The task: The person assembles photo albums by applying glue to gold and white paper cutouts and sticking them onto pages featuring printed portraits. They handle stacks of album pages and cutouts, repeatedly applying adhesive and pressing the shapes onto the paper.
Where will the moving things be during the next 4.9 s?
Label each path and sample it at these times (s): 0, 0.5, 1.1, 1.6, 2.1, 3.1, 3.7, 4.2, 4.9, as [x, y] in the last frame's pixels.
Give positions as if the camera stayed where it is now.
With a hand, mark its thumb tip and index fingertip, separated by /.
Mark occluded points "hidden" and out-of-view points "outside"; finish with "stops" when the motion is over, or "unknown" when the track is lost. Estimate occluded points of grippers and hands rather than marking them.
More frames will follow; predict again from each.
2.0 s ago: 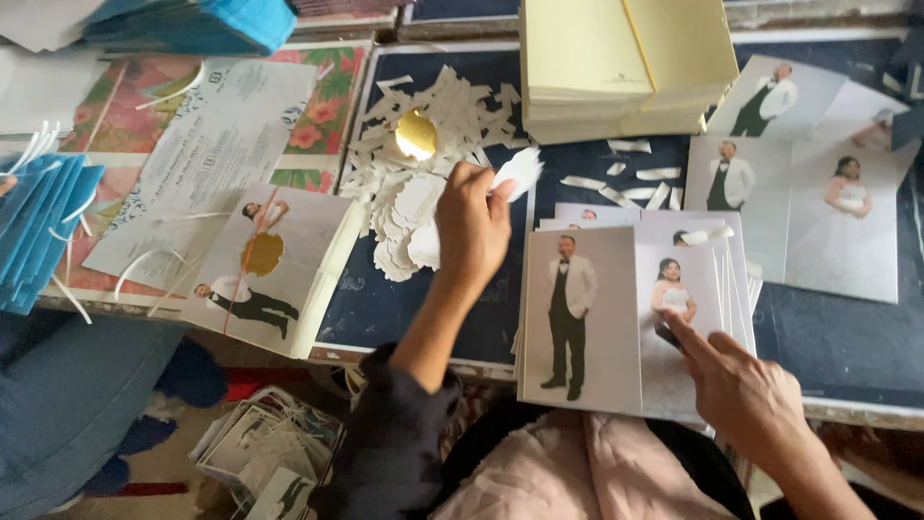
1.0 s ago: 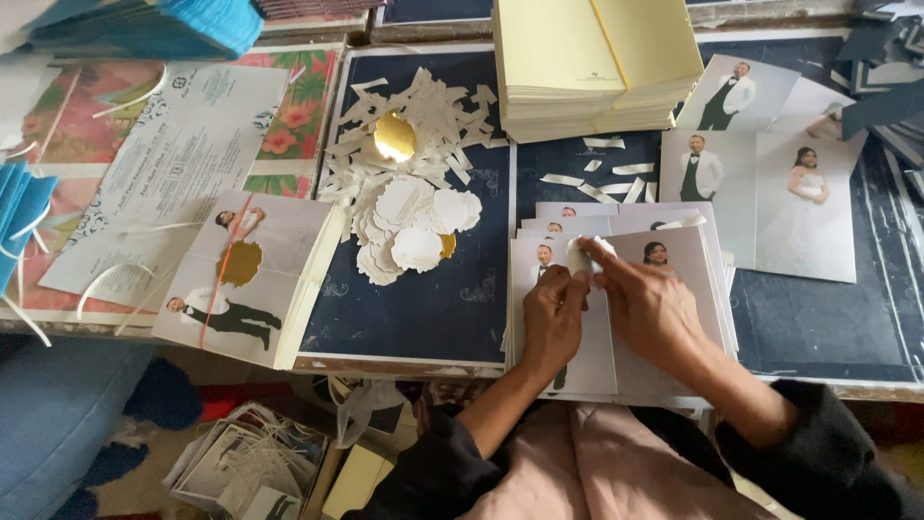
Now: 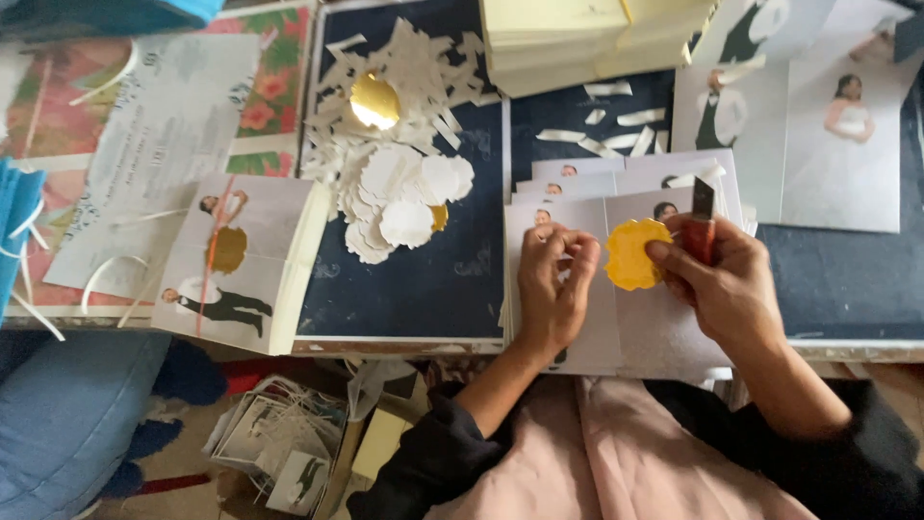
red craft knife: [700, 228] [673, 253] [654, 264] hidden hidden [591, 269] [651, 229] [673, 228] [708, 227]
gold and white scalloped seal: [637, 254] [620, 275] [616, 280] [622, 276] [618, 279] hidden hidden hidden hidden
gold and white scalloped seal: hidden hidden hidden hidden hidden hidden [584, 232] [592, 237] [650, 238]
folded wedding portrait card: [787, 144] [787, 144] [787, 144] [779, 138] [731, 190] [626, 303] stops
left hand: [590, 247]/[594, 244] [609, 260]/[587, 277] [611, 269]/[582, 282] [626, 305]/[598, 259] [595, 283]/[575, 246] [398, 188]/[378, 135] [567, 239]/[555, 233] [574, 242]/[588, 251] [621, 272]/[609, 233]
right hand: [652, 244]/[664, 229] [642, 267]/[651, 250] [631, 272]/[643, 259] [807, 189]/[913, 171] unknown

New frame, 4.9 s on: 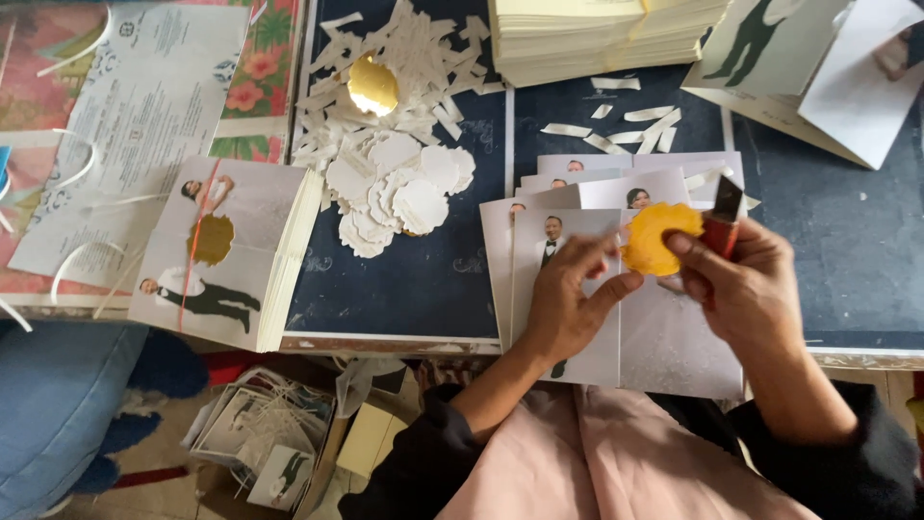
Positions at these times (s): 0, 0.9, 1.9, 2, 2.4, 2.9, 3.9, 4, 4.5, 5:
red craft knife: [720, 228] [730, 261] [688, 274] [677, 277] hidden hidden [626, 270] [627, 271] stops
gold and white scalloped seal: [661, 238] [668, 273] [636, 284] [632, 285] [637, 289] [637, 289] hidden hidden hidden hidden
gold and white scalloped seal: hidden hidden hidden hidden hidden hidden hidden hidden [404, 145] [386, 136]
folded wedding portrait card: [808, 65] [808, 65] [808, 65] [808, 65] [826, 53] outside [661, 277] stops
left hand: [631, 273]/[618, 231] [623, 278]/[607, 284] [616, 281]/[594, 298] [615, 284]/[593, 296] [614, 287]/[605, 284] [612, 283]/[604, 283] [420, 177]/[389, 135] [412, 155]/[380, 110] [417, 165]/[399, 126] [371, 138]/[358, 135]
right hand: [674, 238]/[691, 246] [688, 269]/[695, 240] [651, 287]/[661, 262] [656, 282]/[669, 262] [820, 121]/outside [904, 212]/[901, 222] [614, 316]/[622, 239] stops

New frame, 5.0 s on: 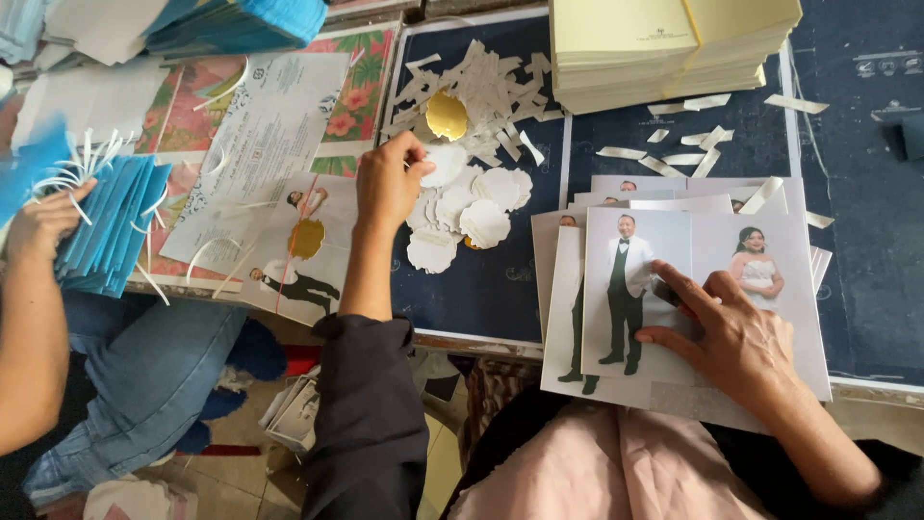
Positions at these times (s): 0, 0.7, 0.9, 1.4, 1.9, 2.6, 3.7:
red craft knife: [667, 292] [663, 294] [662, 296] [666, 282] [661, 285] [693, 299] [736, 293]
gold and white scalloped seal: [443, 163] [453, 187] [566, 229] [657, 264] [664, 278] [669, 288] [686, 294]
left hand: [431, 165]/[420, 162] [442, 190]/[439, 196] [559, 249]/[548, 226] [645, 292]/[649, 318] [645, 303]/[631, 328] [655, 296]/[635, 323] [666, 288]/[644, 303]
right hand: [647, 338]/[660, 263] [645, 338]/[659, 265] [644, 336]/[659, 266] [676, 301]/[661, 250] [676, 303]/[656, 257] [698, 290]/[697, 288] [707, 298]/[717, 276]

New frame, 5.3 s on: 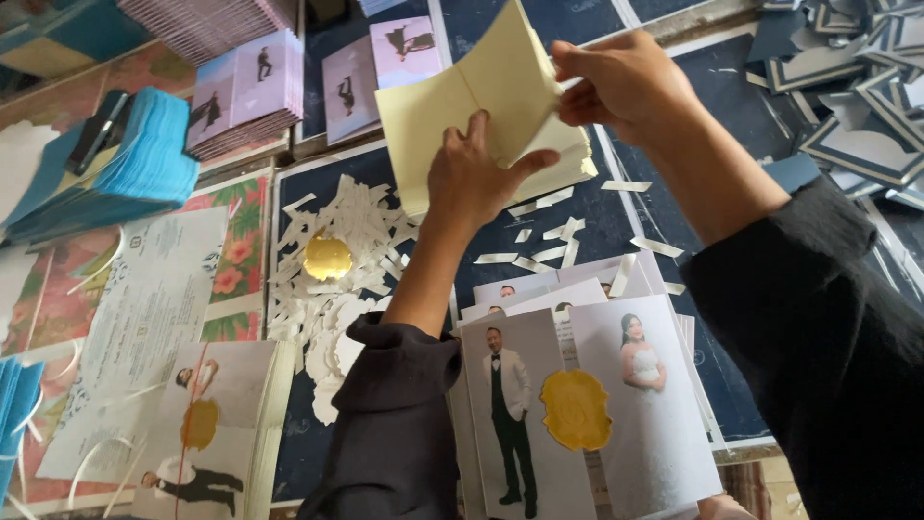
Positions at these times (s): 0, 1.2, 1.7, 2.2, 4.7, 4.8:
stack of cream folded cards: [484, 123] [472, 121] [480, 105] [513, 102] [495, 179] [495, 179]
left hand: [550, 153]/[484, 120] [542, 160]/[499, 127] [510, 176]/[467, 137] [440, 197]/[425, 169] [460, 504]/[444, 443] [378, 406]/[372, 390]
right hand: [551, 49]/[558, 81] [520, 97]/[538, 128] [537, 114]/[557, 122] [590, 82]/[609, 99] outside/[540, 430] outside/[522, 443]

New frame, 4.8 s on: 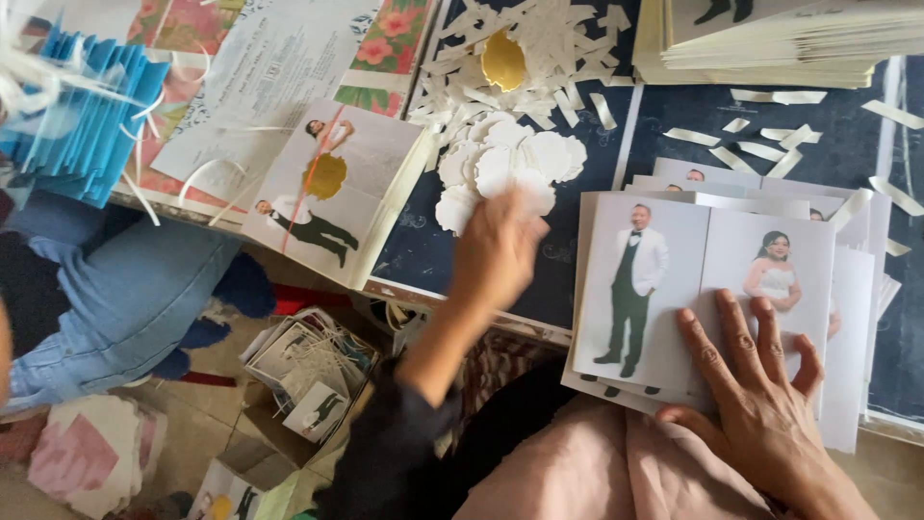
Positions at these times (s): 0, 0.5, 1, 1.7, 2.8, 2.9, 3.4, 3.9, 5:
red craft knife: outside outside outside hidden hidden [716, 279] [714, 270] [903, 192] [841, 306]
gold and white scalloped seal: hidden [491, 156] [711, 288] [755, 315] [723, 269] [717, 268] [707, 266] [715, 278] [779, 285]
left hand: [537, 229]/[543, 209] [502, 183]/[488, 135] [682, 268]/[663, 247] [737, 325]/[741, 290] [715, 279]/[717, 270] [708, 279]/[709, 271] [704, 279]/[707, 267] [699, 283]/[703, 274] [716, 238]/[703, 211]
right hand: [662, 419]/[687, 318] [659, 413]/[687, 315] [655, 412]/[687, 323] [875, 216]/outside [797, 324]/[750, 259] [745, 320]/[719, 252] [734, 302]/[711, 240] [837, 238]/[897, 164] [804, 286]/[813, 274]

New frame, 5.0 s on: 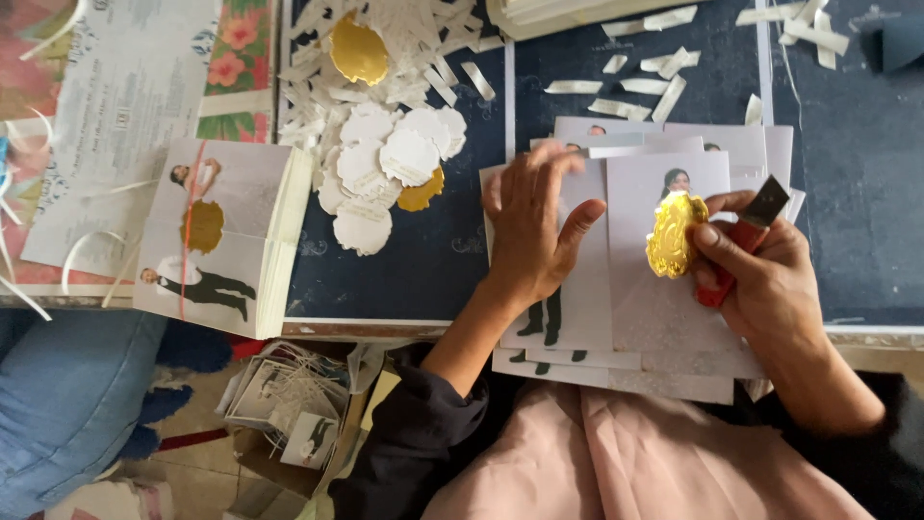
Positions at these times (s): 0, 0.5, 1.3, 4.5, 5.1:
red craft knife: [739, 243] [747, 249] [684, 233] hidden [769, 271]
gold and white scalloped seal: [676, 235] [662, 241] [612, 253] hidden hidden
folded wedding portrait card: hidden hidden hidden [637, 246] [620, 254]
left hand: [595, 207]/[583, 176] [595, 215]/[575, 207] [598, 252]/[568, 275] [394, 170]/[382, 107] [380, 169]/[383, 147]
right hand: [699, 232]/[705, 216] [689, 238]/[698, 222] [637, 240]/[646, 225] [751, 260]/[774, 237] [736, 270]/[751, 222]

